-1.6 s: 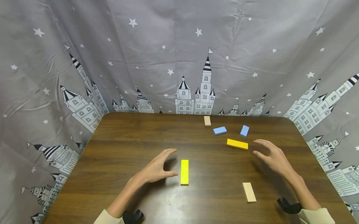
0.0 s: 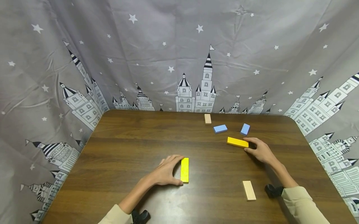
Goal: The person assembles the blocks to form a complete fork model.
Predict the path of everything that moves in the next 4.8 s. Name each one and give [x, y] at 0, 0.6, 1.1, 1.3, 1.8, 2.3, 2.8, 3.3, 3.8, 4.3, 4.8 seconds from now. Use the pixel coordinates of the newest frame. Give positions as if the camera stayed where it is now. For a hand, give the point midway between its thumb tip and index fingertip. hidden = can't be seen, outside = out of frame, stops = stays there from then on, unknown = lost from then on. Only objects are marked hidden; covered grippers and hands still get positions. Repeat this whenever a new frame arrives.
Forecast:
long yellow block: [185, 170] [190, 168] [198, 165] [201, 165] [206, 163] stops
long golden-yellow block: [238, 142] [238, 142] [238, 142] [238, 142] [238, 142] [238, 142] [236, 142] [228, 142] [221, 140] [210, 142] [208, 145]
left hand: [177, 169] [182, 167] [190, 164] [194, 164] [198, 162] stops

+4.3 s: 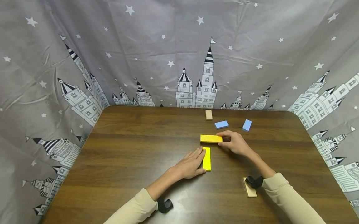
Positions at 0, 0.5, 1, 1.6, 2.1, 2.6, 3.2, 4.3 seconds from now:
long golden-yellow block: [211, 139] [208, 142] [207, 143] stops
right hand: [211, 139] [208, 142] [206, 144] [205, 144] [204, 145] [205, 145] [206, 144] [222, 147]

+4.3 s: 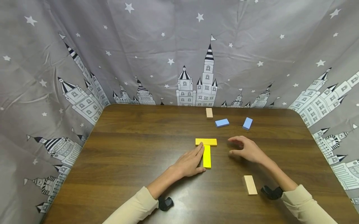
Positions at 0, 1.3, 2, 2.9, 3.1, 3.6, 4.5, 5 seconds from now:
plain wooden block: [251, 185] [248, 183] [226, 180] [214, 176] [213, 176] [210, 177] stops
right hand: [222, 146] [240, 182] [220, 179] [207, 175] [206, 175] [205, 176] stops

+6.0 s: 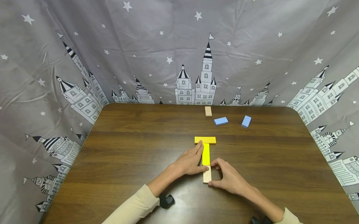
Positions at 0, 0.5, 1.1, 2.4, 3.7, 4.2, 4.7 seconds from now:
small blue block: [246, 121] [246, 121] [246, 121] [242, 124] [217, 129] [214, 129] [213, 129]
right hand: [203, 174] [216, 155] [237, 127] [235, 125] [210, 130] [208, 130] [207, 130]

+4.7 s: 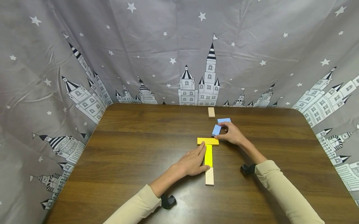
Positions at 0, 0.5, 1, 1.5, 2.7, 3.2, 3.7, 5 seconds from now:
right hand: [210, 131] [210, 130] [210, 130] [210, 130] [220, 121] [220, 120] [218, 120] [214, 117]

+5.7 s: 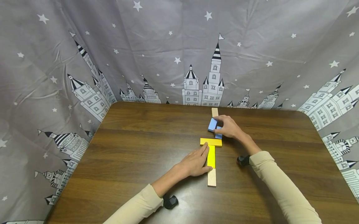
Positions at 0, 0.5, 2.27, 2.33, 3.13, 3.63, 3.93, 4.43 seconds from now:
small blue block: [213, 124] [211, 128] [210, 132] stops
right hand: [207, 124] [205, 127] [203, 131] [203, 131] [210, 116] stops

